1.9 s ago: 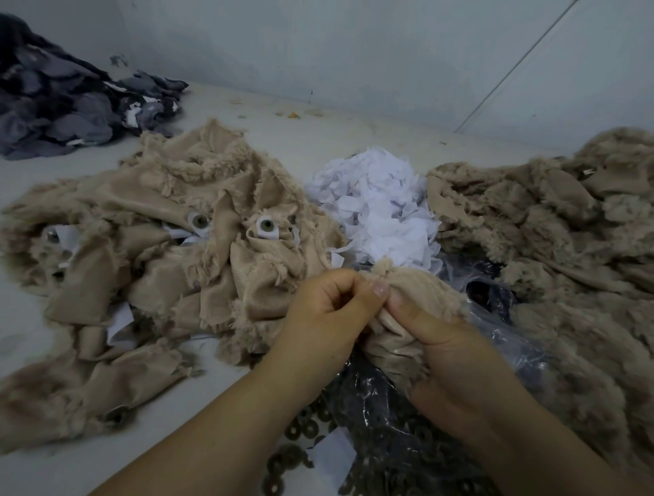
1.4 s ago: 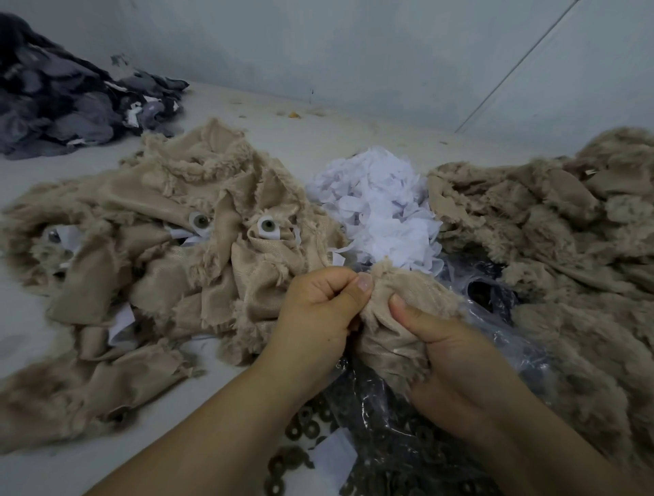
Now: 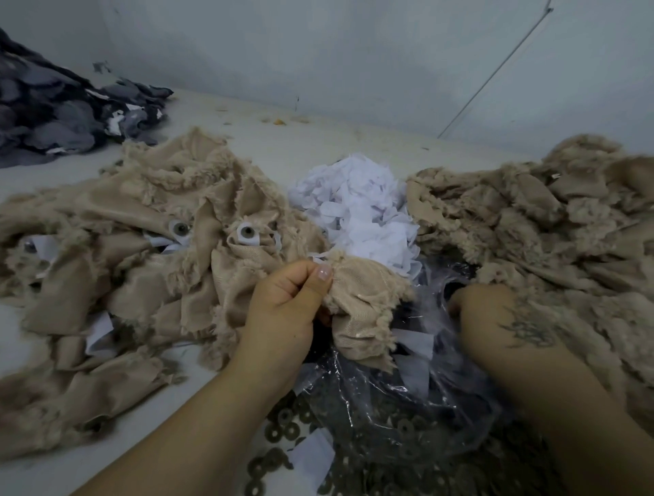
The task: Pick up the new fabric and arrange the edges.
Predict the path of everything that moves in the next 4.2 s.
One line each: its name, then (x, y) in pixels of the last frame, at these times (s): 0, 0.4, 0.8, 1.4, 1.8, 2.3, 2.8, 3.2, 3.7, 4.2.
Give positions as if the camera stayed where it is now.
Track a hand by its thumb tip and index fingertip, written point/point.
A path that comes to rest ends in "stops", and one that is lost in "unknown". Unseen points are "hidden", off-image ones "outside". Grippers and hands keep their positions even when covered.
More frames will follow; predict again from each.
tan plush fabric piece: (365, 307) (371, 311) (368, 312) (375, 302) (379, 304) (375, 310) (387, 313) (391, 309) (387, 312) (389, 315)
left hand: (326, 266)/(339, 291) (336, 273)/(348, 301) (339, 274)/(349, 301) (351, 284)/(355, 304) (360, 292)/(355, 309) (356, 295)/(344, 316) (358, 300)/(350, 303) (368, 304)/(374, 288) (349, 304)/(366, 288) (348, 308)/(368, 300)
right hand: (436, 304)/(456, 309) (448, 306)/(447, 301) (410, 291)/(401, 296) (374, 304)/(364, 287) (375, 310)/(372, 294) (382, 269)/(363, 302) (372, 300)/(369, 303) (372, 298)/(391, 274) (383, 297)/(384, 272) (368, 300)/(374, 278)

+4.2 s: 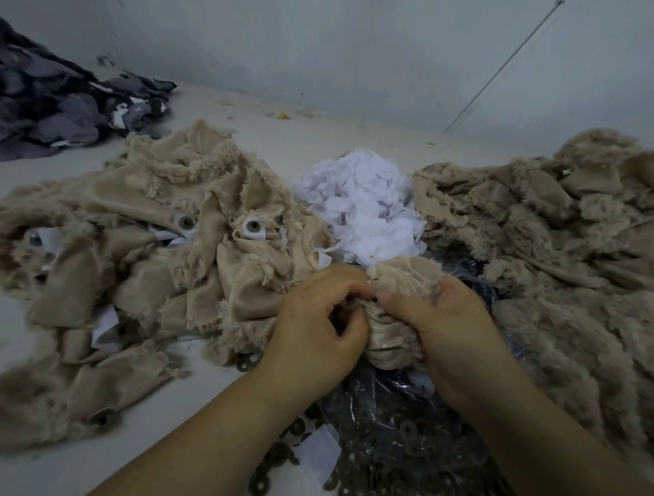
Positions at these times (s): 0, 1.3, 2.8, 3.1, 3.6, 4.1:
tan plush fabric piece: (396, 310) (385, 311) (383, 322) (387, 328) (377, 325) (365, 316)
left hand: (355, 303)/(375, 294) (353, 276)/(359, 281) (372, 292)/(366, 312) (377, 310)/(368, 318) (369, 279)/(350, 306) (344, 268)/(347, 288)
right hand: (376, 295)/(381, 272) (392, 284)/(384, 266) (378, 299)/(397, 264) (379, 291)/(394, 266) (363, 304)/(392, 244) (370, 311)/(370, 265)

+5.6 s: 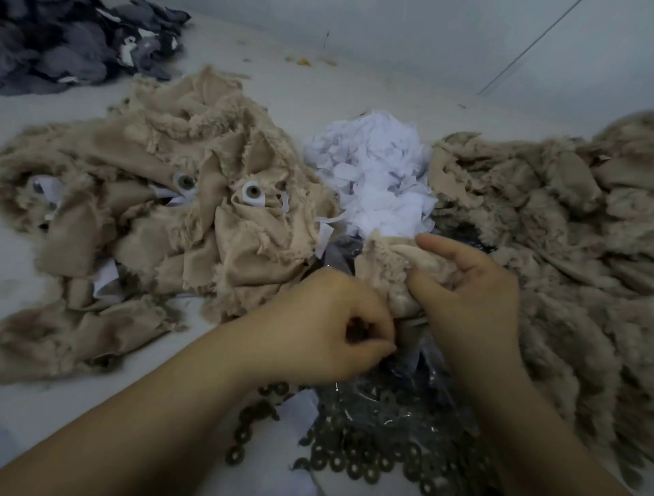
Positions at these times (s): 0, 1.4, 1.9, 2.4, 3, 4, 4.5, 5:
tan plush fabric piece: (396, 276) (397, 308) (402, 308) (399, 308) (422, 318) (405, 320) (401, 315) (397, 316)
left hand: (391, 341)/(393, 347) (475, 483)/(487, 442) (487, 464)/(500, 450) (491, 436)/(488, 441) (401, 293)/(409, 283) (392, 301)/(400, 293) (408, 286)/(408, 270) (405, 281)/(408, 267)
right hand: (408, 267)/(416, 239) (412, 279)/(412, 258) (416, 276)/(418, 254) (411, 282)/(413, 260) (409, 285)/(408, 266) (401, 283)/(394, 265) (407, 265)/(398, 250) (411, 262)/(397, 248)

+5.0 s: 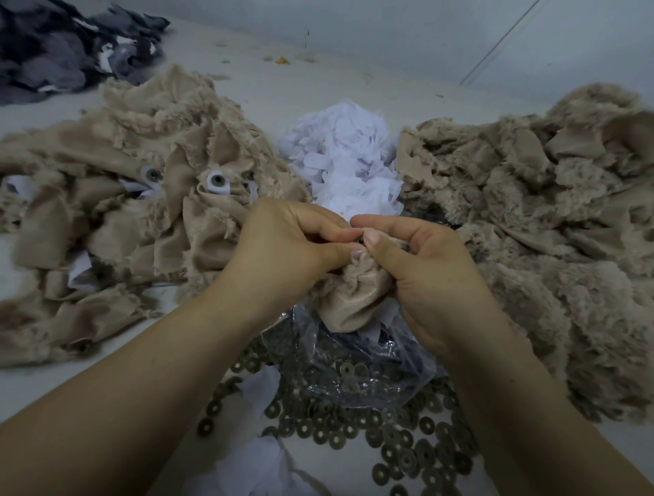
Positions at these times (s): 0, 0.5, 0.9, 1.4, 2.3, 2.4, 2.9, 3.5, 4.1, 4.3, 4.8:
tan plush fabric piece: (354, 288) (350, 288) (357, 280) (356, 272) (337, 255) (336, 254) (319, 242) (320, 242) (330, 253) (331, 255) (337, 253)
left hand: (358, 254)/(358, 239) (362, 255)/(358, 238) (358, 237)/(355, 219) (338, 220)/(335, 266) (316, 220)/(315, 234) (313, 217)/(313, 234) (284, 202)/(293, 218) (284, 201)/(288, 227) (311, 217)/(312, 234) (310, 216)/(313, 236) (323, 211)/(331, 219)
right hand: (366, 237)/(354, 226) (362, 239)/(348, 225) (373, 225)/(358, 214) (357, 235)/(367, 205) (430, 211)/(427, 206) (431, 250)/(420, 253) (385, 291)/(380, 283) (381, 299)/(356, 289) (358, 303)/(354, 300) (369, 262)/(371, 268) (362, 228)/(328, 235)

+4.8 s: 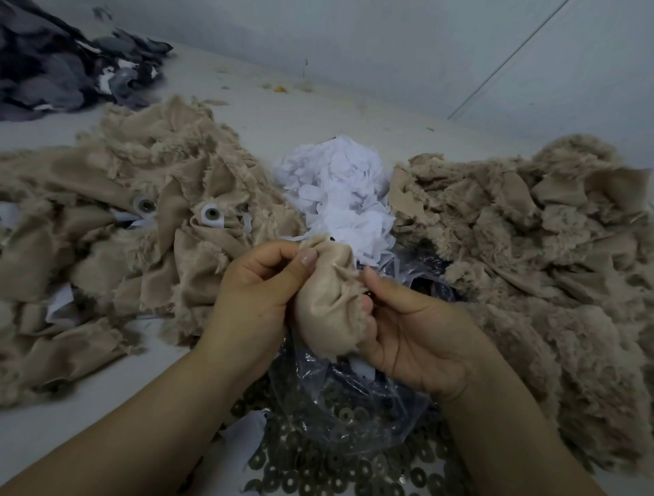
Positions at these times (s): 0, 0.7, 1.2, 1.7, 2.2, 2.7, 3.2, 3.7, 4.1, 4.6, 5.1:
tan plush fabric piece: (330, 297) (341, 300) (346, 304) (353, 309) (356, 311) (354, 317) (354, 316) (351, 318) (350, 318) (349, 323) (348, 328)
left hand: (318, 254)/(325, 261) (337, 273)/(333, 267) (344, 290)/(342, 280) (348, 286)/(350, 282) (344, 278)/(345, 288) (356, 285)/(348, 286) (345, 282)/(345, 284) (346, 271)/(347, 276) (354, 280)/(348, 275) (352, 284)/(348, 282) (352, 284)/(348, 282)
right hand: (356, 273)/(322, 276) (348, 282)/(337, 271) (350, 285)/(342, 279) (360, 273)/(356, 286) (357, 277)/(382, 255) (359, 277)/(376, 262) (363, 275)/(377, 262) (352, 273)/(356, 267) (351, 279)/(356, 276) (354, 280)/(356, 280) (358, 282)/(354, 288)

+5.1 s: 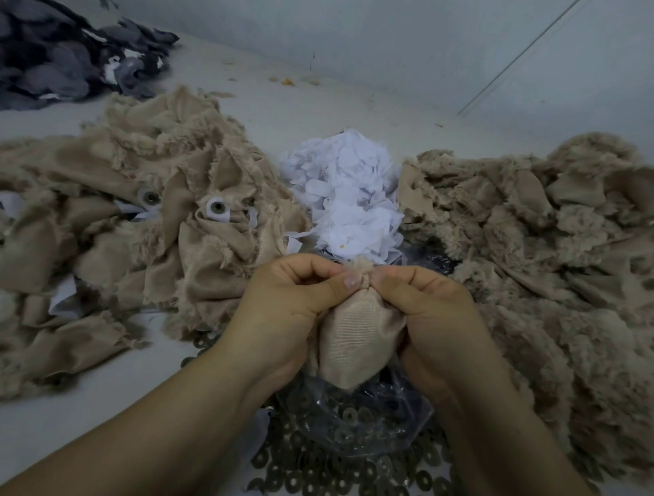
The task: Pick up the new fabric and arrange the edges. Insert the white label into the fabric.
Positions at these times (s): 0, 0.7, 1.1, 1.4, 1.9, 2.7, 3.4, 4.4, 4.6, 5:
small black safety eye: hidden hidden hidden hidden hidden (362, 286) (364, 289) (368, 291) (359, 300) (363, 297)
left hand: (361, 282)/(357, 281) (358, 271)/(360, 279) (367, 279)/(364, 280) (360, 274)/(361, 280) (369, 283)/(369, 284) (355, 279)/(355, 284) (359, 235)/(357, 244) (331, 229)/(329, 240) (318, 241)/(321, 249) (330, 250)/(347, 264)
right hand: (368, 280)/(362, 287) (365, 272)/(370, 278) (368, 268)/(371, 277) (364, 270)/(364, 277) (371, 269)/(369, 273) (364, 284)/(349, 271) (368, 287)/(359, 278) (374, 286)/(369, 267) (366, 293)/(354, 274) (367, 289)/(355, 273)

